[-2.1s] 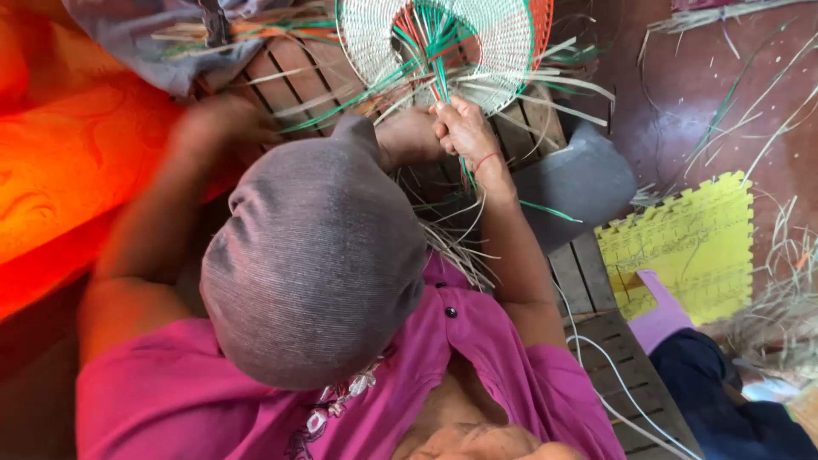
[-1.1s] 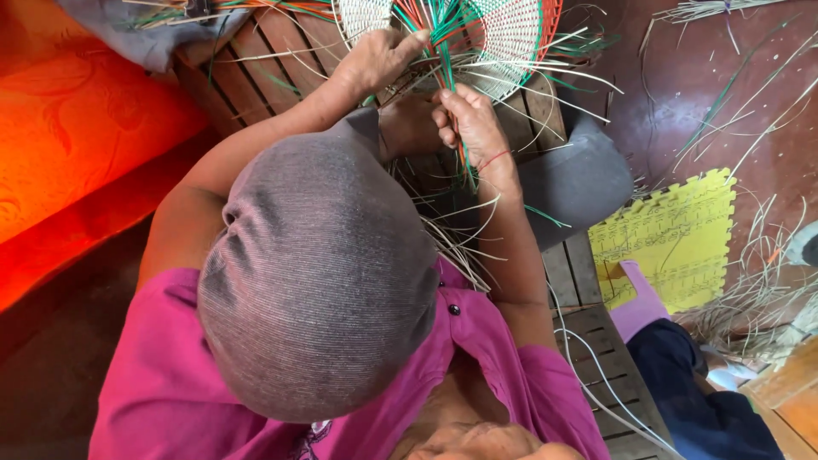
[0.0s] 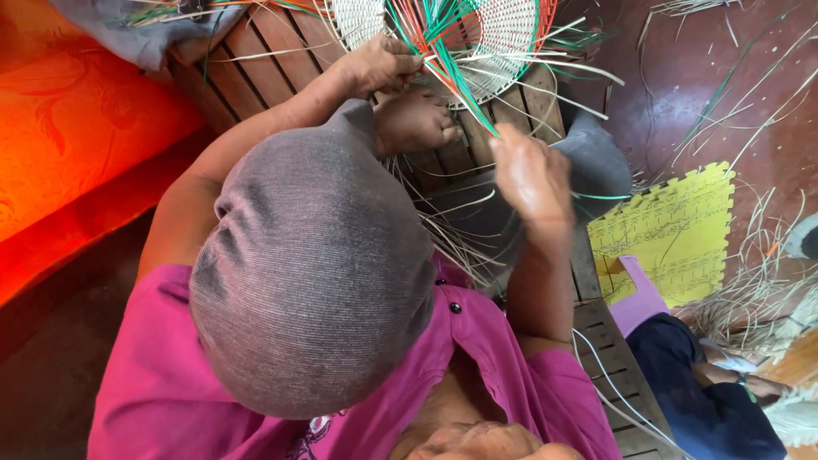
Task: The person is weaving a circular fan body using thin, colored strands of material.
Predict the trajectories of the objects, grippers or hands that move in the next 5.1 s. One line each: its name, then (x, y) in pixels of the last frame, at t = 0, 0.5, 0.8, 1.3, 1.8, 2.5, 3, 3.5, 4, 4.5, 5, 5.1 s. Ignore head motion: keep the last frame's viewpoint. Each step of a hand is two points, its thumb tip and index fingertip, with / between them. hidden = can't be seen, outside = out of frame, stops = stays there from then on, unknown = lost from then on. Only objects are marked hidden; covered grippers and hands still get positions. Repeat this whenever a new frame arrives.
left hand: (428, 58)/(413, 72) (429, 58)/(411, 73) (424, 66)/(408, 76) (417, 72)/(411, 73) (411, 77)/(404, 83) (403, 60)/(398, 76) (422, 60)/(397, 75) (392, 18)/(372, 11) (401, 58)/(379, 57) (390, 57)/(388, 74) (399, 107)/(389, 113) (400, 102)/(387, 113)
right hand: (496, 145)/(499, 145) (487, 146)/(498, 126) (439, 63)/(456, 89) (424, 76)/(428, 89) (415, 66)/(420, 74) (411, 58)/(429, 69) (427, 56)/(427, 74) (417, 31)/(422, 62) (417, 30)/(419, 59) (409, 42)/(418, 64) (401, 56)/(408, 73) (400, 57)/(405, 73)

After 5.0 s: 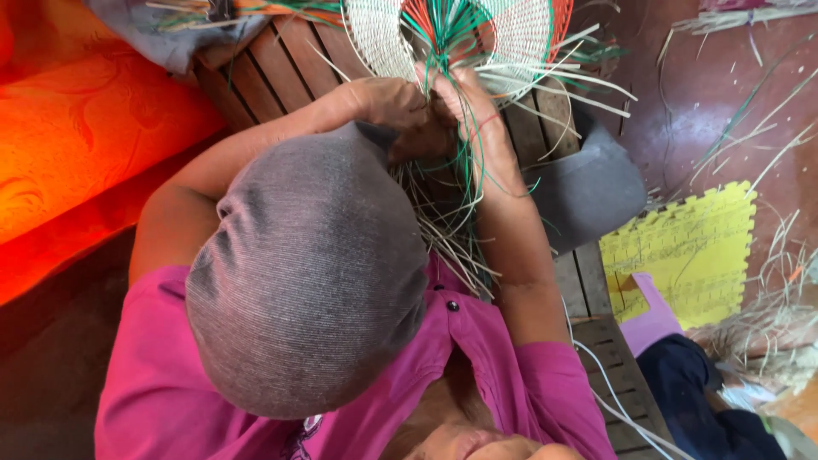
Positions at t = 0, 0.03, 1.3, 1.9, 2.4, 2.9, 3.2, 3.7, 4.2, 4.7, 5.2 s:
right hand: (417, 67)/(423, 83) (416, 67)/(420, 83) (441, 100)/(441, 93) (441, 99)/(446, 100) (443, 98)/(444, 92) (443, 93)/(438, 74) (464, 121)/(449, 110) (545, 200)/(552, 226) (457, 104)/(456, 78) (448, 85)/(454, 92) (453, 85)/(447, 79)

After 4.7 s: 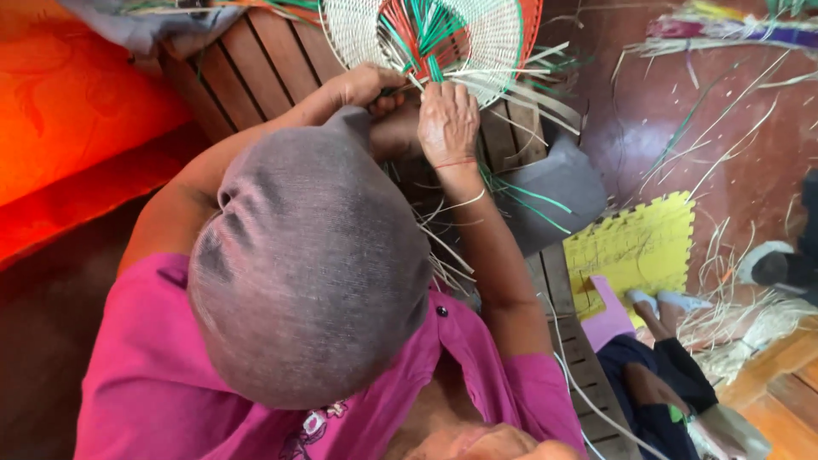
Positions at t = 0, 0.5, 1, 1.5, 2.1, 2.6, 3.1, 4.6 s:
round woven fan with white, green and orange strands: (428, 34) (428, 42) (428, 47) (429, 48) (430, 51) (430, 53) (429, 52) (429, 43)
left hand: (409, 80)/(401, 97) (420, 63)/(398, 96) (424, 71)/(407, 85) (416, 49)/(399, 92) (424, 74)/(401, 92) stops
right hand: (425, 95)/(431, 102) (430, 95)/(424, 89) (439, 94)/(433, 90) (422, 86)/(432, 84) (435, 92)/(436, 90) (432, 103)/(432, 107) (435, 88)/(447, 80) (419, 100)/(433, 117)

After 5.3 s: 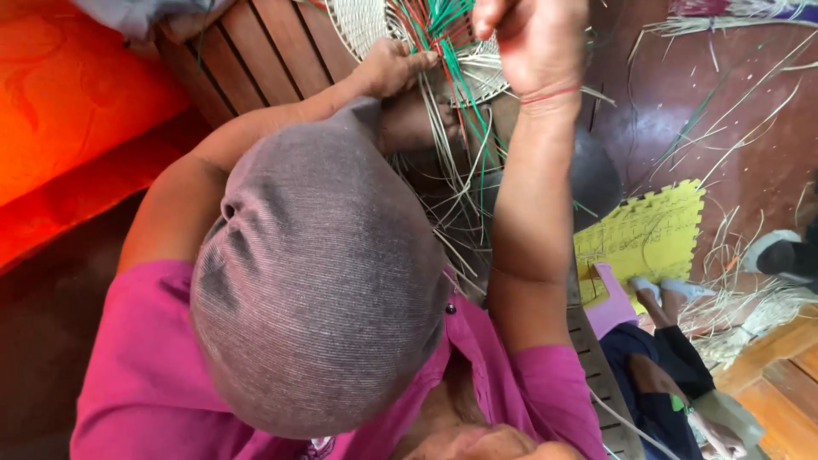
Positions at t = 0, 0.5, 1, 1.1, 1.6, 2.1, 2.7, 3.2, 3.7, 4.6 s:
round woven fan with white, green and orange strands: (436, 23) (440, 25) (440, 32) (441, 32) (442, 36) stops
left hand: (438, 54)/(412, 75) (436, 37)/(410, 76) (434, 38)/(408, 78) (434, 38)/(408, 77) (436, 47)/(407, 76) (433, 45)/(411, 77) (434, 47)/(410, 80) (422, 70)/(410, 75) (432, 49)/(427, 66) (427, 37)/(413, 73)
right hand: outside/(478, 16) (437, 64)/(451, 69) (456, 54)/(462, 70) (462, 55)/(461, 70) (449, 76)/(453, 96) (450, 83)/(451, 89) (438, 75)/(432, 69) (433, 71)/(438, 85) unknown

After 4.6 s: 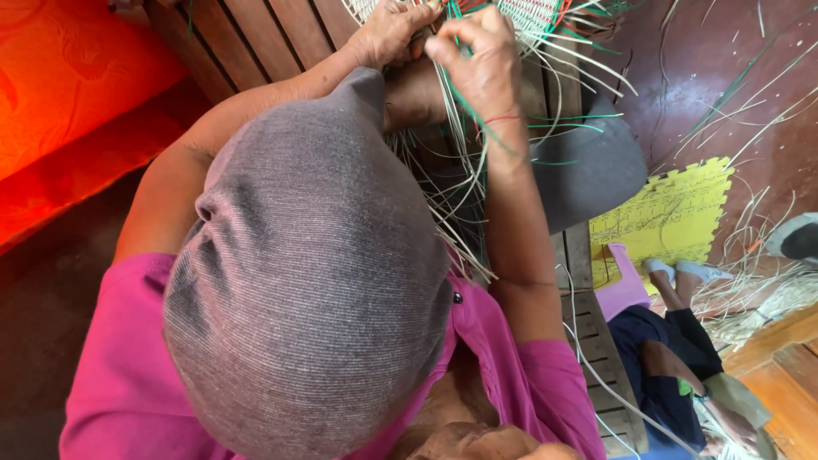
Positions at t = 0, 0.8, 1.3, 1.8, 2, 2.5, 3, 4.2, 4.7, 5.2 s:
round woven fan with white, green and orange strands: (454, 8) (457, 9) outside outside outside outside outside (445, 15) stops
left hand: (440, 5)/(424, 46) (455, 18)/(422, 44) (454, 23)/(435, 37) (455, 23)/(429, 41) (452, 22)/(434, 38) (452, 25)/(425, 45) (454, 12)/(444, 26) (402, 58)/(430, 41) (448, 38)/(428, 55) (435, 57)/(445, 44)
right hand: (438, 43)/(442, 43) (447, 99)/(453, 96) (463, 34)/(487, 48) (478, 12)/(471, 55) (458, 44)/(461, 57) (470, 28)/(466, 55) (389, 51)/(389, 59) (482, 29)/(480, 29) (457, 31)/(460, 36) (454, 28)/(456, 36)

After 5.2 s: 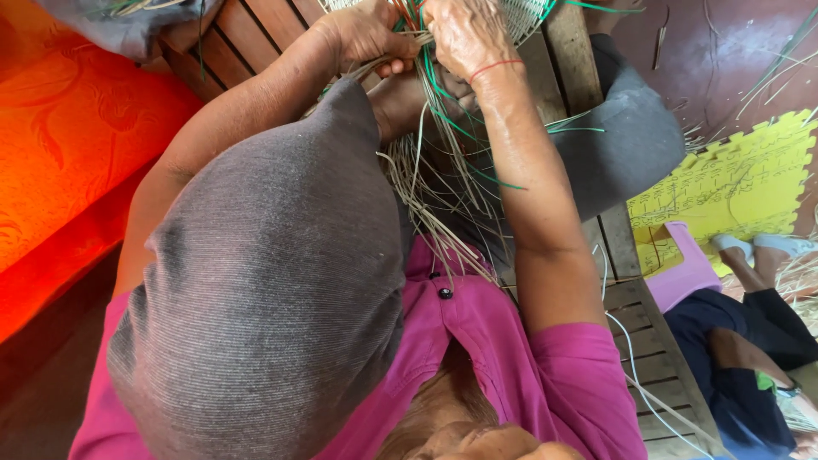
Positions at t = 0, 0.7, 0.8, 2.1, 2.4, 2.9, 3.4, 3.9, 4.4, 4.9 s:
round woven fan with white, green and orange strands: (424, 6) (422, 9) (422, 11) (426, 9) (431, 8) (433, 22) (435, 9) (435, 15) stops
left hand: (419, 55)/(428, 40) (420, 31)/(415, 48) (415, 37)/(405, 48) (410, 36)/(399, 61) (402, 53)/(403, 52) (410, 41)/(387, 60) (400, 50)/(400, 53) (414, 44)/(404, 56) stops
right hand: (436, 22)/(439, 30) (429, 7)/(440, 14) (434, 3)/(447, 11) (423, 34)/(450, 16) (380, 18)/(391, 21) (451, 173)/(424, 160) (420, 65)/(441, 64) (438, 65)/(446, 61) (416, 49)/(411, 58) (427, 48)/(423, 57)

